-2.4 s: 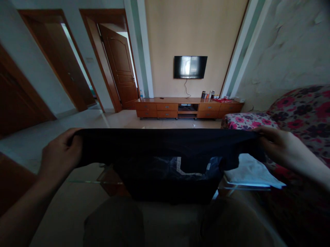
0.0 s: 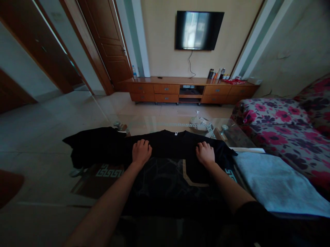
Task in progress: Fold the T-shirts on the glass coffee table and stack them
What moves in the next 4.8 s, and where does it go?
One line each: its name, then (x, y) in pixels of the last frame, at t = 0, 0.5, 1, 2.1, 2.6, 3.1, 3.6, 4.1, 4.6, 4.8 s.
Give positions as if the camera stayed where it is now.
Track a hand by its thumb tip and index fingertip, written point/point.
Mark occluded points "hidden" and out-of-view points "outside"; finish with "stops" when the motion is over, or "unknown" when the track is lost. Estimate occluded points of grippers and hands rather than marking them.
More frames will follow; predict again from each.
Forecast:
left hand: (150, 146)/(149, 144) (114, 157)/(105, 158) (116, 156)/(114, 156) (112, 149)/(107, 150) (114, 148)/(110, 151) (109, 145)/(105, 145) (136, 153)/(139, 143) (155, 166)/(157, 163) (133, 164)/(135, 158) (126, 176)/(127, 165)
right hand: (197, 147)/(198, 146) (204, 164)/(203, 159) (208, 169)/(205, 166) (207, 175)/(204, 173) (207, 176)/(204, 172) (207, 176)/(205, 173) (206, 176)/(204, 172) (206, 177)/(204, 171) (202, 173)/(204, 171) (189, 168)/(190, 166)

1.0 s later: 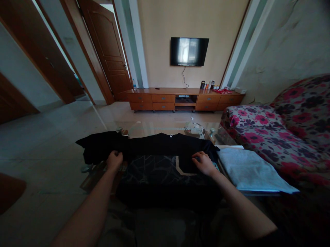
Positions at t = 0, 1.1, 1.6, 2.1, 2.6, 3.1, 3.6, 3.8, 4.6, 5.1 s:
left hand: (121, 152)/(119, 153) (118, 146)/(114, 148) (120, 146)/(116, 149) (117, 143)/(113, 143) (138, 148)/(141, 141) (153, 158)/(154, 157) (135, 158)/(137, 154) (129, 168)/(130, 161) (126, 162)/(127, 161) (127, 160)/(126, 163)
right hand: (194, 159)/(192, 158) (194, 165)/(192, 164) (194, 165)/(192, 163) (194, 165)/(192, 163) (193, 165)/(192, 163) (193, 166)/(192, 163) (190, 163)/(192, 162) (180, 159)/(181, 159) (160, 149)/(160, 151) (157, 150)/(159, 151)

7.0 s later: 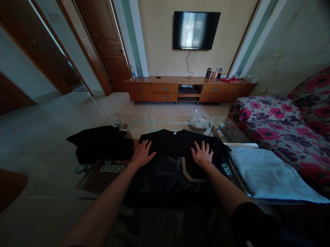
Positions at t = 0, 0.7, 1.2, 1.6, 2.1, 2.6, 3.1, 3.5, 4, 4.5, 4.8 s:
right hand: (193, 148)/(197, 142) (218, 145)/(221, 140) (225, 143)/(226, 142) (222, 145)/(224, 146) (218, 138)/(220, 138) (214, 150)/(216, 152) (219, 166)/(225, 169) (221, 173)/(221, 169) (222, 170)/(223, 168) unknown

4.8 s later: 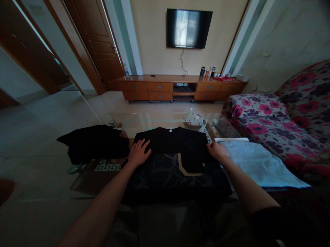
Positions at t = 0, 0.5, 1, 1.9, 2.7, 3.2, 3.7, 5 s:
right hand: (208, 146)/(212, 148) (211, 144)/(214, 146) (189, 148)/(194, 146) unknown

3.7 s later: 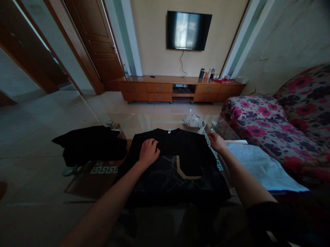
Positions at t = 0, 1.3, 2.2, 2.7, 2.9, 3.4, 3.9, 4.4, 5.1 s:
left hand: (159, 149)/(160, 144) (204, 170)/(206, 158) (200, 158)/(202, 155) (204, 158)/(208, 157) (199, 160)/(202, 156) (197, 159)/(203, 150) (202, 162)/(204, 158) (204, 165)/(202, 162) (197, 153)/(194, 151)
right hand: (211, 137)/(208, 135) (216, 151)/(216, 148) (214, 162)/(217, 160) (219, 163)/(218, 159) (218, 163)/(218, 159) (213, 143)/(211, 141) (203, 146)/(199, 143) (202, 137)/(203, 133) (210, 142)/(210, 141)

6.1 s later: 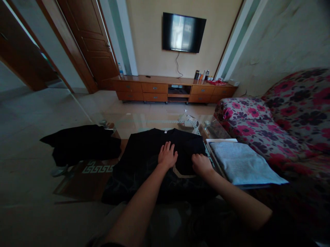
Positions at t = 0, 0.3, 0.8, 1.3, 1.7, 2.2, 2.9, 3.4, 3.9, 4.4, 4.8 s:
left hand: (176, 152)/(175, 145) (176, 152)/(175, 145) (179, 155)/(186, 148) (179, 154)/(185, 150) (184, 150)/(182, 148) (182, 145)/(179, 142) (184, 153)/(179, 142) stops
right hand: (196, 163)/(195, 161) (199, 167)/(197, 166) (214, 161)/(213, 158) (211, 162)/(210, 159) (212, 164)/(210, 161) (210, 165)/(209, 160) (212, 167)/(211, 164) (211, 166)/(209, 162) (203, 152)/(205, 155) (202, 151)/(203, 157) (203, 149)/(206, 149)

